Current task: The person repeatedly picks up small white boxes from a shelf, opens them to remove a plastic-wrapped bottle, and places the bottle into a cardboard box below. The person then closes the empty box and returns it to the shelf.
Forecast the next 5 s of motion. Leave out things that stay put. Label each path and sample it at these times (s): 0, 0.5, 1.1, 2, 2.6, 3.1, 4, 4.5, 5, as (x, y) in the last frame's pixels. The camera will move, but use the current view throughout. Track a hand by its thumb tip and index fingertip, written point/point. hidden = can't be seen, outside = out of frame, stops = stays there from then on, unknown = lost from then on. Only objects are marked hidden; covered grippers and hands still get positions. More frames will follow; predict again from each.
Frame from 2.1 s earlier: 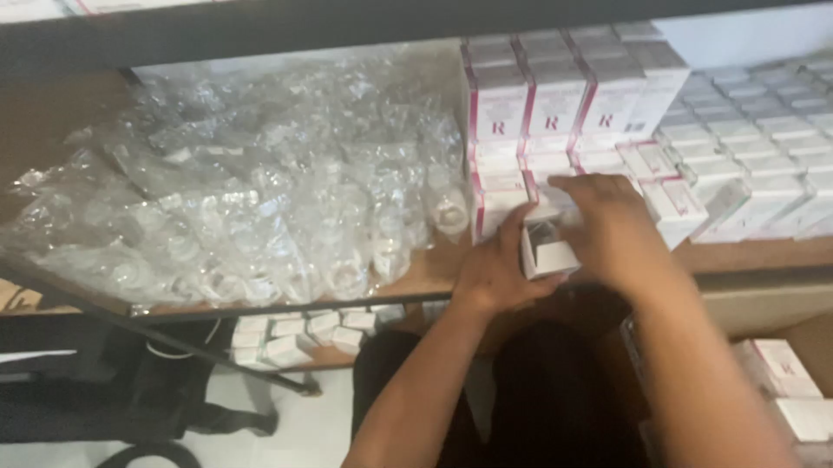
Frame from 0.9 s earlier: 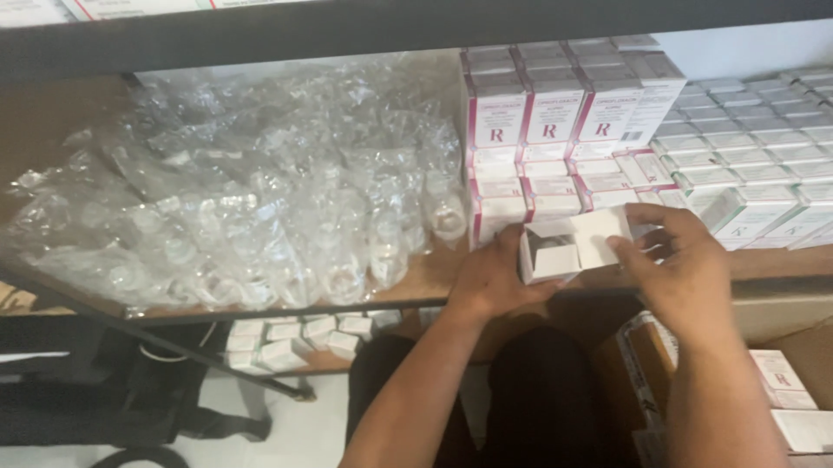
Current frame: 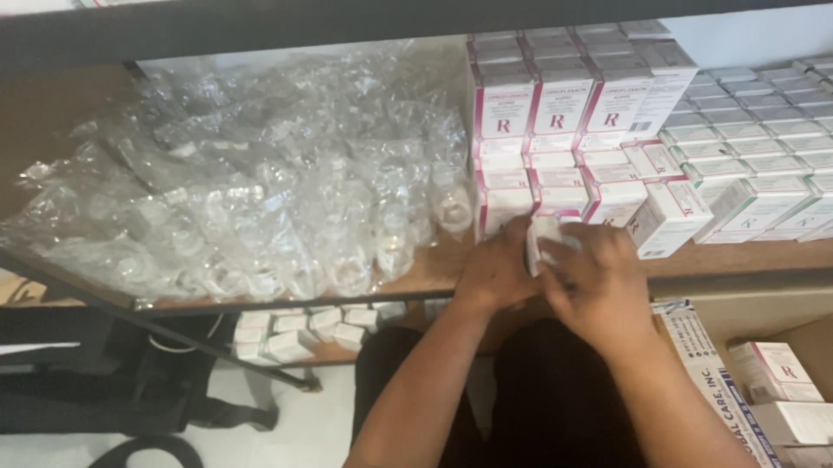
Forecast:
white and pink medicine box: (552, 242) (554, 240) (559, 242) (727, 112) (673, 120) (673, 129) stops
left hand: (549, 274)/(526, 216) (544, 267)/(527, 219) (541, 267)/(528, 219) (661, 210)/(653, 123) (623, 219)/(632, 174) (612, 221)/(632, 177) (607, 209)/(623, 179) outside (759, 436)/(761, 421)
right hand: (543, 267)/(545, 244) (537, 261)/(544, 242) (537, 272)/(549, 251) (677, 142)/(744, 122) (644, 151)/(710, 113) (673, 160)/(751, 106) (647, 276)/(649, 272) (832, 369)/outside (781, 425)/(799, 396)

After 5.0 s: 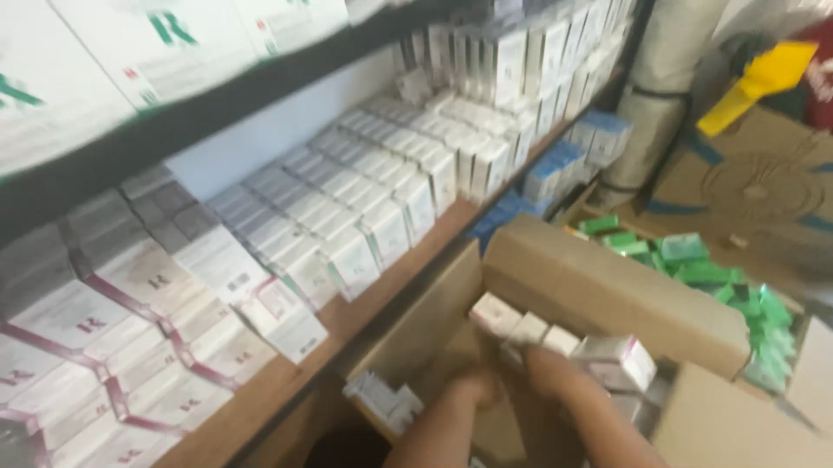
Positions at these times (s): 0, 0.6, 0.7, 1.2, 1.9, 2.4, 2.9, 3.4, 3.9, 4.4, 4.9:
white and pink medicine box: (525, 334) (525, 334) (516, 352) (507, 291) (192, 414) (161, 434) (162, 465) outside (164, 467) stops
left hand: (518, 376)/(515, 361) (513, 390)/(500, 353) (514, 386)/(498, 345) (524, 332)/(501, 299) (226, 449)/(122, 416) outside/(147, 408) outside/(154, 432) outside/(154, 429) outside/(154, 425) outside/(167, 430) outside/(144, 431)
right hand: (514, 365)/(511, 332) (512, 360)/(508, 340) (512, 362)/(503, 340) (524, 294)/(537, 279) (239, 425)/(217, 335) (221, 455)/(200, 374) outside/(150, 435) outside/(132, 460) (201, 444)/(175, 433) (143, 384)/(113, 388) (168, 395)/(133, 395)

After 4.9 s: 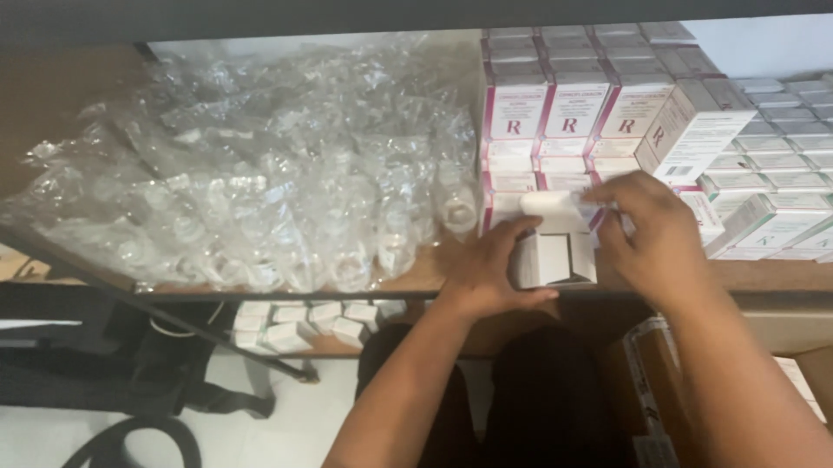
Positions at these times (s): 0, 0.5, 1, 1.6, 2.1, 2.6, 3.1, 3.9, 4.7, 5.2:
white and pink medicine box: (554, 256) (547, 253) (549, 252) (540, 254) (538, 251) (543, 261) (546, 259) (541, 257) (552, 237) (537, 256)
plastic-wrapped clear bottle: hidden hidden (554, 249) (554, 249) (548, 241) (544, 218) (565, 206) (558, 201) (602, 179) (540, 225)
folded white paper leaflet: hidden hidden hidden hidden hidden (541, 242) (552, 229) (556, 235) (578, 279) (554, 273)
left hand: (553, 301)/(533, 221) (545, 292)/(520, 214) (544, 290)/(518, 212) (534, 268)/(517, 212) (535, 269)/(514, 208) (536, 262)/(502, 201) (556, 259)/(531, 204) (517, 247)/(515, 238) (540, 278)/(535, 248) (539, 276)/(515, 200)
right hand: (611, 213)/(593, 194) (589, 264)/(555, 249) (615, 260)/(598, 242) (567, 254)/(539, 236) (550, 257)/(553, 234) (560, 230)/(550, 199) (585, 209)/(584, 182) (583, 187)/(585, 162) (668, 153)/(665, 144) (557, 196)/(561, 169)

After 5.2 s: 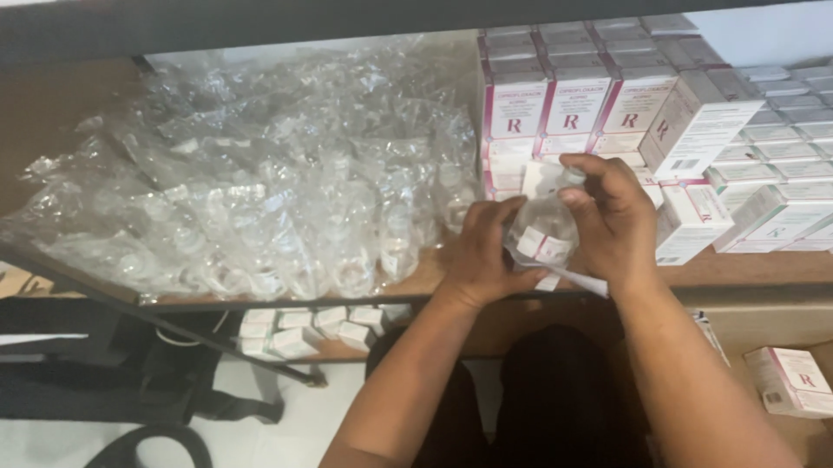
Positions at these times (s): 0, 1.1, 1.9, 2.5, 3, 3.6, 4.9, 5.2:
plastic-wrapped clear bottle: (547, 224) (565, 218) (557, 236) stops
folded white paper leaflet: (562, 272) (525, 245) (535, 258) (548, 207) (580, 167) (574, 199) (569, 209) hidden
left hand: (547, 274)/(520, 199) (550, 275)/(529, 198) (543, 272)/(529, 239) (551, 243)/(526, 194) (553, 182)/(541, 177) (560, 204)/(554, 203) (543, 226)/(536, 222) (547, 222)/(543, 211)
right hand: (562, 193)/(566, 165) (575, 202)/(585, 156) (562, 231)/(566, 203) (588, 227)/(581, 210) (606, 199)/(609, 171) (579, 214)/(588, 196) (562, 250)/(567, 238) (587, 251)/(578, 228)

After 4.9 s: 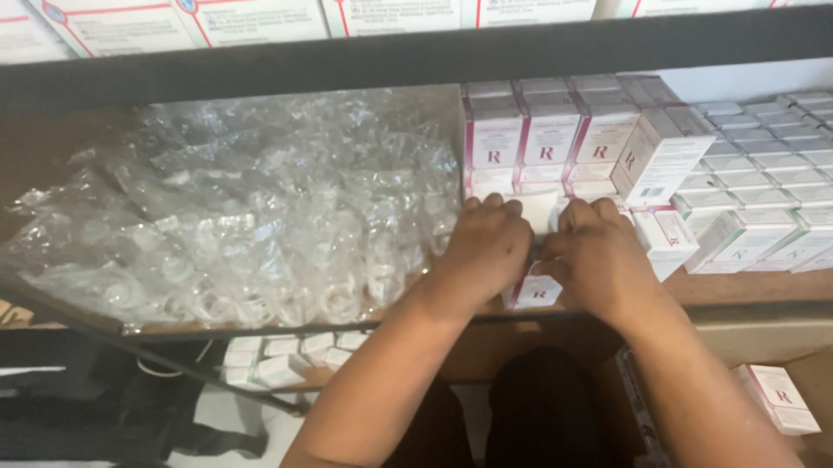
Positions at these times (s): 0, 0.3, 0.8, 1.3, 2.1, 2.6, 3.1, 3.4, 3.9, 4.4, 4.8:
white and pink medicine box: (535, 276) (537, 273) (536, 274) (537, 274) (532, 274) (529, 274) (540, 274) (600, 232) (617, 153) (619, 159) (619, 159)
left hand: (523, 250)/(517, 246) (525, 246)/(521, 236) (527, 283)/(519, 233) (516, 291)/(495, 245) (531, 293)/(497, 244) (527, 292)/(517, 260) (531, 295)/(519, 259) (586, 267)/(582, 231) (592, 202)/(574, 196) (609, 206)/(574, 213) (608, 245)/(609, 242)
right hand: (542, 273)/(545, 261) (565, 273)/(555, 251) (558, 270)/(565, 229) (577, 275)/(601, 232) (548, 239)/(551, 222) (541, 271)/(543, 262) (536, 293)/(565, 258) (594, 260)/(632, 225) (636, 203)/(689, 155) (627, 214)/(714, 162) (661, 217)/(684, 191)

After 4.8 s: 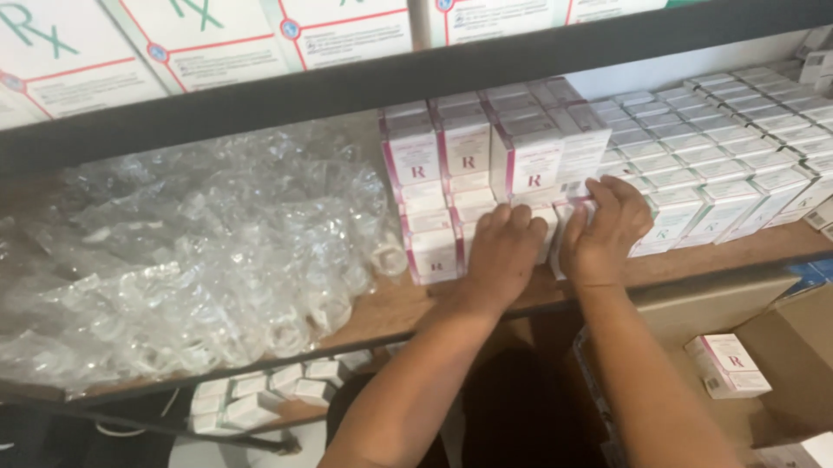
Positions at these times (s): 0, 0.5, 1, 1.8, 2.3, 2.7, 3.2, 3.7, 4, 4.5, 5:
white and pink medicine box: hidden hidden hidden outside (823, 458) (822, 346) (491, 280) (478, 287) (481, 282) (473, 279) (472, 277)
left hand: (535, 239)/(536, 236) (554, 276)/(545, 271) (738, 332)/(737, 306) outside outside/(770, 437) (797, 417)/(828, 295) (501, 305)/(472, 248) (492, 304)/(467, 256) (490, 304)/(457, 256) (487, 296)/(453, 253) (482, 305)/(454, 247)
right hand: (579, 206)/(592, 180) (611, 238)/(619, 220) (762, 323)/(755, 305) outside outside (816, 357)/outside (501, 305)/(497, 243) (491, 303)/(497, 247) (523, 277)/(515, 237) (488, 292)/(484, 281) (487, 283)/(473, 238)

